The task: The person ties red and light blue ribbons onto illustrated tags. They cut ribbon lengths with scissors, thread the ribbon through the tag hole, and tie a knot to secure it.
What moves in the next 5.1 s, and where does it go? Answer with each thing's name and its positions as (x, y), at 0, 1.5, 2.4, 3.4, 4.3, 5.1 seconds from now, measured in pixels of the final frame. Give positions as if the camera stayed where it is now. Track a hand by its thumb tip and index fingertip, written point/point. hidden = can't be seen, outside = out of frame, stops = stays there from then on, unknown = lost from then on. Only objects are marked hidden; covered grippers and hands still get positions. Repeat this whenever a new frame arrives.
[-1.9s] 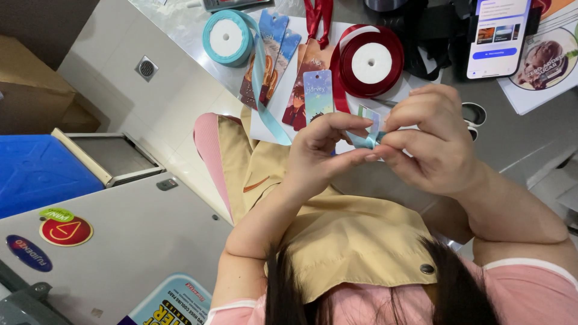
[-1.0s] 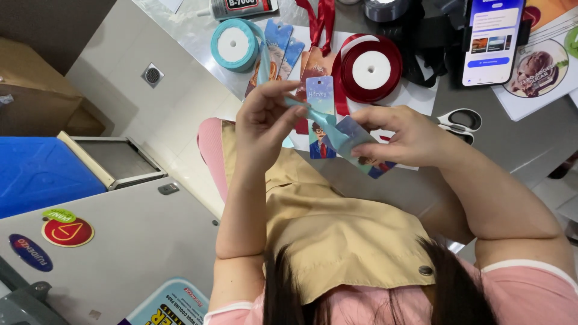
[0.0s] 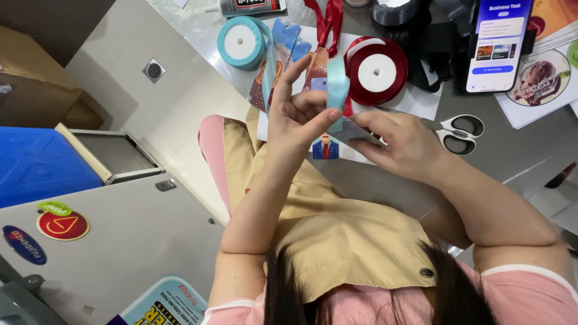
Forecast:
illustrated tag with light blue ribbon: (358, 134) (351, 146) (364, 145) (266, 95) (298, 101) (303, 115)
illustrated tag of curly-haired man: (324, 126) (324, 126) (324, 126) (316, 116) (343, 121) (329, 105)
left hand: (337, 111)/(310, 60) (304, 69)/(305, 77) (383, 121)/(381, 108) (288, 87)/(262, 37) (312, 72)/(320, 49) (274, 67)/(241, 50)
right hand: (353, 143)/(349, 123) (343, 149)/(346, 144) (379, 92)/(379, 95) (315, 136)/(320, 91) (354, 142)/(354, 90) (347, 134)/(335, 109)

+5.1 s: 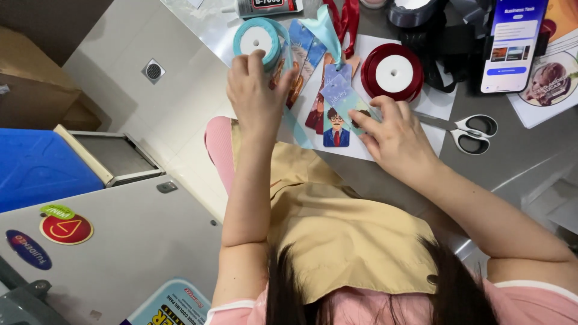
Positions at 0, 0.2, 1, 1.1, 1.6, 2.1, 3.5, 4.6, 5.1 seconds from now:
light blue ribbon spool: (256, 42) (257, 43) (280, 91) (290, 104) (323, 120) (318, 119) stops
black and white scissors: (452, 127) (452, 127) (452, 127) (452, 127) (452, 127) (452, 127) (452, 127) (455, 131) (435, 170)
length of light blue ribbon: hidden hidden (348, 86) (371, 96) (387, 100) (336, 100) (311, 35) (306, 68) (295, 87)
left hand: (293, 71)/(260, 53) (276, 55)/(243, 28) (293, 114)/(269, 60) (300, 130)/(289, 77) (351, 152)/(352, 77) (359, 115)/(368, 84) (300, 64)/(309, 56) (318, 99)/(312, 105) (326, 104)/(317, 104)
right hand: (365, 136)/(353, 112) (362, 129)/(350, 108) (369, 99)/(367, 95) (412, 111)/(404, 104) (415, 120)/(411, 115) (352, 106)/(372, 112) unknown

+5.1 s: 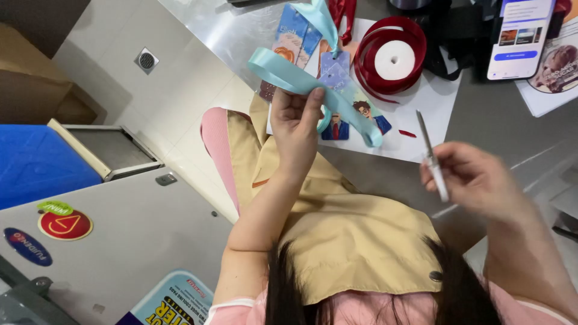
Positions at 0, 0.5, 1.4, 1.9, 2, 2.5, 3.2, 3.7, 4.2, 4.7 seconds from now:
black and white scissors: (432, 161) (372, 167) (369, 153) (366, 151) (365, 150) (364, 149) (459, 135) (475, 117) stops
length of light blue ribbon: (284, 74) (273, 89) (301, 108) (296, 109) (296, 109) (295, 108) (263, 93) (356, 127) (386, 150) (413, 120)
left hand: (318, 92)/(309, 92) (307, 97)/(308, 105) (333, 124)/(329, 134) (332, 124)/(329, 134) (331, 126)/(327, 135) (333, 123)/(329, 134) (291, 115)/(290, 115) (359, 149)/(345, 149) (356, 161)/(347, 157) (325, 139)/(315, 85)
right hand: (434, 187)/(427, 167) (395, 211)/(367, 192) (379, 198)/(363, 179) (368, 187)/(363, 180) (367, 186)/(363, 180) (362, 182)/(365, 180) (474, 153)/(481, 136) (422, 137)/(418, 107) (409, 169)/(385, 140) (438, 123)/(437, 114)

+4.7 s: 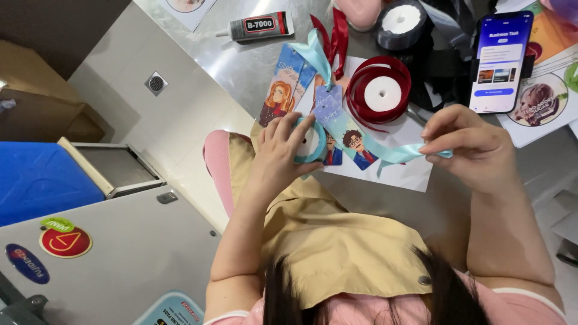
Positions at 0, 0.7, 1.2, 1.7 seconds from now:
light blue ribbon spool: (305, 140) (232, 44) (243, 54) (244, 48)
length of light blue ribbon: (402, 153) (395, 143) (385, 108) (371, 110)
left hand: (321, 167)/(312, 117) (239, 73)/(246, 20) (251, 84)/(259, 24) (260, 71)/(253, 19)
right hand: (426, 156)/(424, 148) (422, 136)/(431, 132) (411, 118)/(417, 114) (406, 121)/(409, 115)

